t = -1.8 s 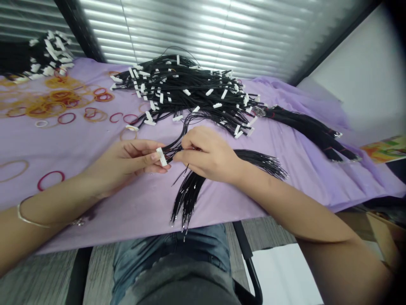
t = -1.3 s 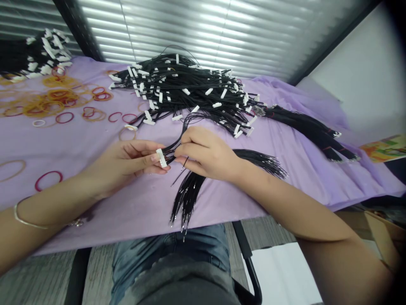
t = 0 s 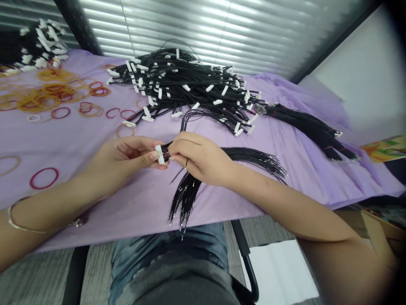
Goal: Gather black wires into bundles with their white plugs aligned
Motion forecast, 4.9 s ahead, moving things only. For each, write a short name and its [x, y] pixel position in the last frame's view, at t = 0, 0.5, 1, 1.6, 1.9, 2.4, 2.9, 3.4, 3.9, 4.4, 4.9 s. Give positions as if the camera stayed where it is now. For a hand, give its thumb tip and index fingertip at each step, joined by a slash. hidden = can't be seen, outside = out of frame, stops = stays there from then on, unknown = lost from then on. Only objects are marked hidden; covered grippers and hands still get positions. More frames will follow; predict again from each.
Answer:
white plug with black wires: [164, 152] [163, 146] [165, 150] [165, 152] [165, 151] [164, 151] [163, 146] [163, 150] [165, 151] [165, 154] [161, 144]
left hand: [164, 156]/[167, 151] [163, 150]/[168, 147] [166, 153]/[171, 146] [163, 155]/[170, 145] [164, 155]/[171, 147] [164, 155]/[170, 145] [164, 149]/[169, 143] [163, 153]/[167, 147] [163, 154]/[167, 150] [164, 156]/[170, 151] [162, 147]/[162, 145]
right hand: [172, 157]/[172, 163] [181, 147]/[183, 153] [176, 154]/[177, 159] [175, 154]/[174, 158] [176, 155]/[173, 159] [171, 155]/[171, 160] [176, 152]/[171, 149] [177, 148]/[175, 149] [178, 148]/[177, 153] [170, 154]/[170, 157] [180, 147]/[172, 136]

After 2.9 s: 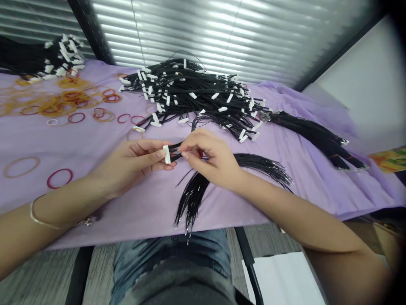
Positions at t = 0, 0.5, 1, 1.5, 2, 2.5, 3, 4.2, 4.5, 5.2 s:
right hand: [184, 157]/[179, 154] [185, 153]/[183, 154] [185, 153]/[184, 158] [177, 159]/[177, 161] [188, 152]/[180, 142] [186, 155]/[181, 156] [182, 154]/[178, 157] [180, 168]/[182, 170] [187, 156]/[185, 159] [184, 156]/[184, 159]

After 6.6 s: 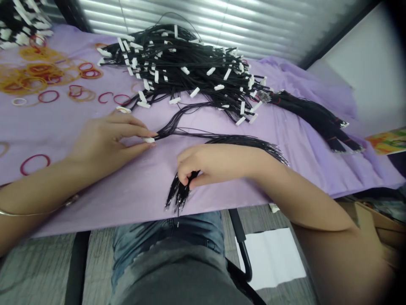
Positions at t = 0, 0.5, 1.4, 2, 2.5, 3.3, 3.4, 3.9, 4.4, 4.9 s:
white plug with black wires: [160, 135] [152, 132] [155, 135] [157, 143] [160, 142] [163, 148] stops
bunch of loose black wires with metal tips: [225, 141] [231, 141] [226, 138] [234, 142] stops
left hand: [154, 141]/[155, 137] [149, 136]/[145, 137] [152, 145]/[146, 140] [152, 148]/[153, 149] [159, 148]/[160, 151] [164, 153]/[169, 153] [163, 153]/[170, 152] [161, 153]/[166, 156] stops
right hand: [190, 185]/[188, 189] [177, 161]/[178, 160] [191, 170]/[193, 177] [181, 158]/[179, 163] [178, 146]/[179, 153] [178, 150]/[179, 154] [177, 150]/[179, 155] [176, 147]/[177, 154] [180, 148]/[182, 154] [180, 151]/[181, 156]

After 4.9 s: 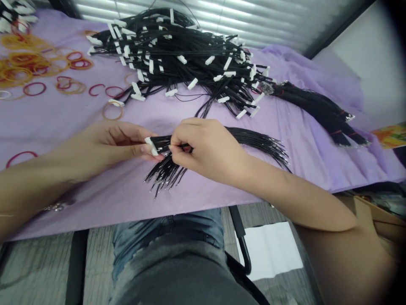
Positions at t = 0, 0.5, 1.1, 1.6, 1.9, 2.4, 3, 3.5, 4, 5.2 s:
white plug with black wires: [158, 145] [158, 145] [158, 147] [158, 144] [159, 145] [157, 142] [157, 143] [158, 145] [157, 144] [152, 135]
left hand: [157, 150]/[163, 153] [158, 150]/[162, 154] [158, 152]/[163, 154] [158, 151]/[162, 153] [158, 151]/[161, 154] [158, 147]/[160, 152] [157, 147]/[159, 153] [157, 150]/[161, 153] [156, 148]/[161, 151] [153, 142]/[156, 147]
right hand: [176, 146]/[177, 152] [174, 146]/[175, 152] [173, 147]/[175, 154] [173, 143]/[175, 151] [175, 144]/[176, 151] [174, 141]/[176, 150] [173, 143]/[174, 151] [175, 145]/[177, 152] [171, 143]/[172, 152] [170, 148]/[164, 154]

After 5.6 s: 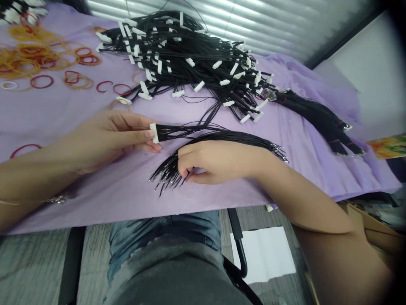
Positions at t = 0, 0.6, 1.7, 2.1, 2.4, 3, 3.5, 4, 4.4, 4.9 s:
white plug with black wires: [163, 133] [164, 134] [163, 133] [163, 136] [163, 136] [165, 140] stops
left hand: [160, 136]/[161, 144] [161, 138]/[160, 142] [160, 138]/[161, 145] [160, 139]/[160, 147] [160, 141]/[161, 148] [162, 145]/[166, 149] [163, 146]/[167, 149] [164, 149]/[169, 150] [163, 146]/[167, 152] [165, 149]/[169, 149]
right hand: [191, 176]/[188, 181] [193, 168]/[197, 175] [179, 137]/[187, 147] [185, 133]/[192, 142] [184, 136]/[191, 144] [183, 139]/[190, 149] [184, 141]/[190, 150] [183, 141]/[188, 150] [182, 140]/[186, 148] [176, 140]/[182, 149]

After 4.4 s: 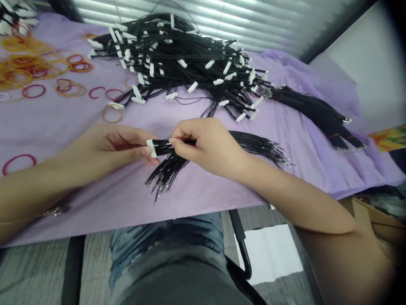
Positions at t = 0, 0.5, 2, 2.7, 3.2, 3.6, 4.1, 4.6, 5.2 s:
white plug with black wires: [158, 147] [158, 148] [158, 146] [160, 150] [160, 151] [159, 149] [153, 135] [155, 138] [157, 141]
left hand: [155, 150]/[159, 156] [157, 153]/[162, 153] [155, 153]/[165, 150] [161, 157]/[164, 157] [161, 157]/[163, 157] [159, 154]/[166, 152] [152, 139]/[159, 138] [155, 141]/[154, 145] [157, 145]/[159, 148]
right hand: [174, 143]/[179, 151] [169, 143]/[175, 153] [166, 144]/[170, 151] [164, 146]/[166, 153] [162, 148]/[163, 154] [165, 152]/[166, 153] [167, 139]/[160, 139] [166, 140]/[171, 135] [167, 141]/[171, 139]

